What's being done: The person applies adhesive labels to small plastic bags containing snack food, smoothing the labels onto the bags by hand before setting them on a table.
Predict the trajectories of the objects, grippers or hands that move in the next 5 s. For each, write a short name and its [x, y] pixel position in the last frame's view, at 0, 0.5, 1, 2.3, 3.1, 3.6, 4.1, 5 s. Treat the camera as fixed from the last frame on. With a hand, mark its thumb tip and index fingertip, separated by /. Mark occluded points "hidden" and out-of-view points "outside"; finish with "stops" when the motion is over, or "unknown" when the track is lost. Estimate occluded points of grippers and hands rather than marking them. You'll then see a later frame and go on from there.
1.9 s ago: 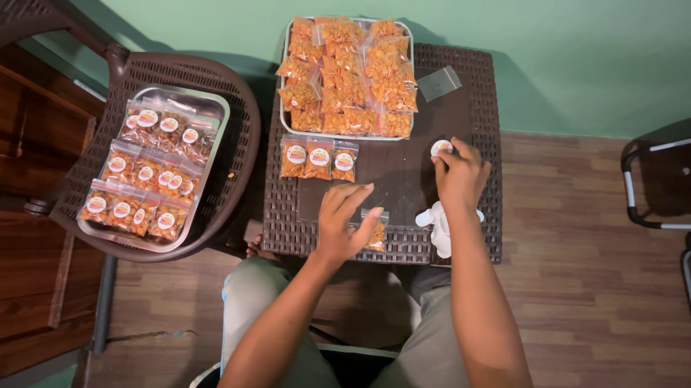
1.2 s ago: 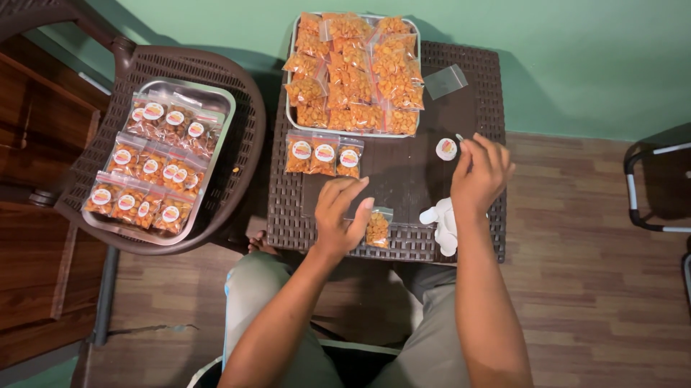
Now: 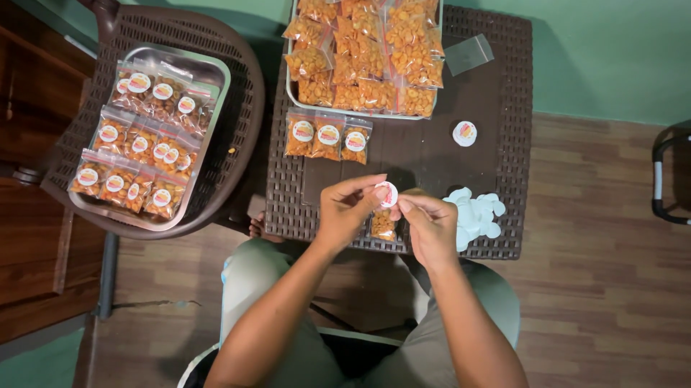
round printed sticker label: [385, 194] [386, 195] [386, 195] [391, 200] [395, 206] [393, 209] stops
left hand: [387, 191]/[383, 175] [388, 193]/[381, 177] [390, 194]/[383, 179] [390, 196]/[398, 186] [394, 211]/[394, 206] [389, 214]/[391, 214] stops
right hand: [399, 204]/[394, 197] [396, 208]/[392, 199] [396, 206]/[394, 198] [388, 198]/[400, 186] [396, 204]/[399, 209] stops

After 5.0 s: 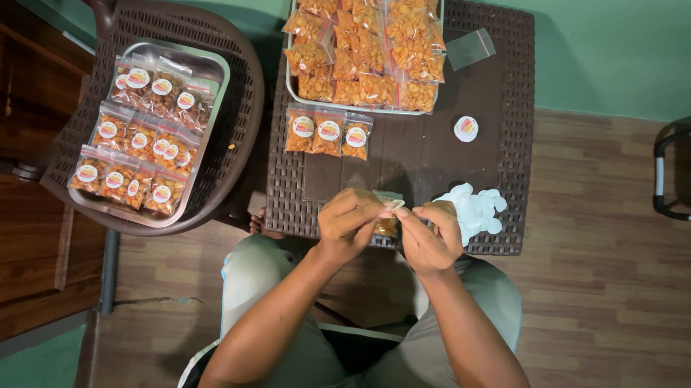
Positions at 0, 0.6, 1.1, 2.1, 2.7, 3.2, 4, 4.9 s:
round printed sticker label: [394, 205] [393, 205] [394, 206] [394, 206] [395, 206] [394, 206] [393, 196] [388, 188]
left hand: [387, 210]/[390, 212] [383, 209]/[390, 213] [383, 212]/[390, 215] [387, 211]/[390, 215] [385, 212]/[388, 216] [386, 211]/[389, 214] [391, 204]/[389, 195] [385, 202]/[385, 199]
right hand: [404, 201]/[397, 207] [406, 202]/[396, 208] [406, 202]/[396, 209] [411, 200]/[395, 208] [412, 202]/[396, 208] [406, 202]/[393, 207] [397, 197]/[397, 196] [396, 194]/[388, 191]

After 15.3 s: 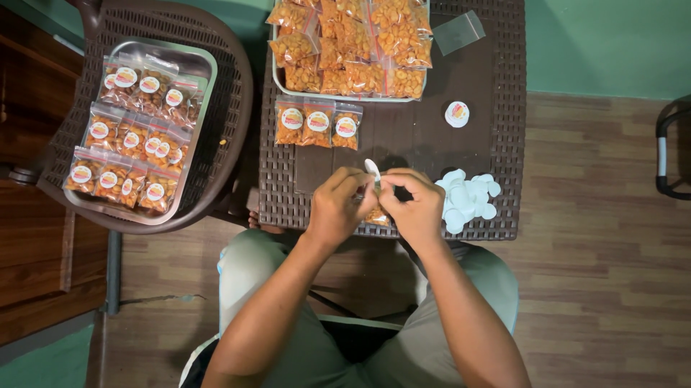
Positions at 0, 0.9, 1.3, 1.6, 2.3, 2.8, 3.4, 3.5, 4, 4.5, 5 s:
round printed sticker label: [373, 169] [382, 163] [379, 162] [377, 163] [388, 176] [390, 176] [393, 174] [393, 173] [390, 172] [388, 172] [392, 177]
round white sticker backing paper: hidden hidden hidden hidden hidden hidden [406, 168] [407, 168] [442, 163] [477, 184] hidden
left hand: [371, 182]/[370, 185] [379, 185]/[378, 177] [377, 179]/[375, 172] [372, 175]/[373, 173] [380, 183]/[382, 184] stops
right hand: [386, 182]/[383, 180] [393, 174]/[389, 175] [384, 178]/[380, 174] [381, 179]/[377, 178] [396, 172]/[386, 178] [401, 171]/[397, 173] [416, 165]/[411, 167] [418, 165]/[413, 167] [451, 161]/[450, 160] [475, 190]/[475, 182] [414, 184]/[413, 181]

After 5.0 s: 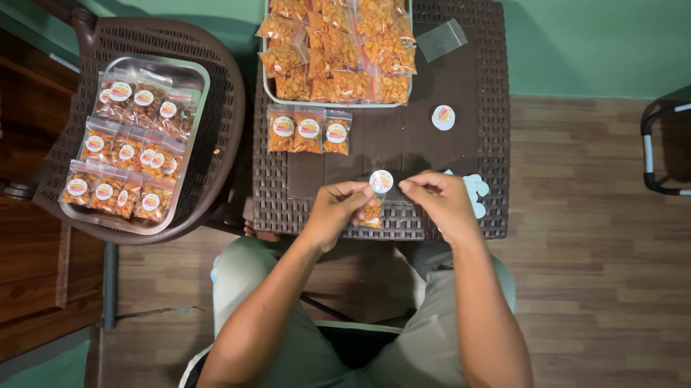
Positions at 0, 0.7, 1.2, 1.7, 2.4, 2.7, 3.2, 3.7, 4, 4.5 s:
round printed sticker label: [381, 181] [386, 192] [376, 203] [373, 204] stops
left hand: [371, 191]/[375, 188] [369, 194]/[369, 188] [363, 209]/[363, 202] [359, 209]/[358, 205] [358, 212]/[358, 210] stops
right hand: [403, 187]/[401, 184] [397, 195]/[394, 197] [387, 209]/[385, 208] [385, 212]/[383, 211] stops

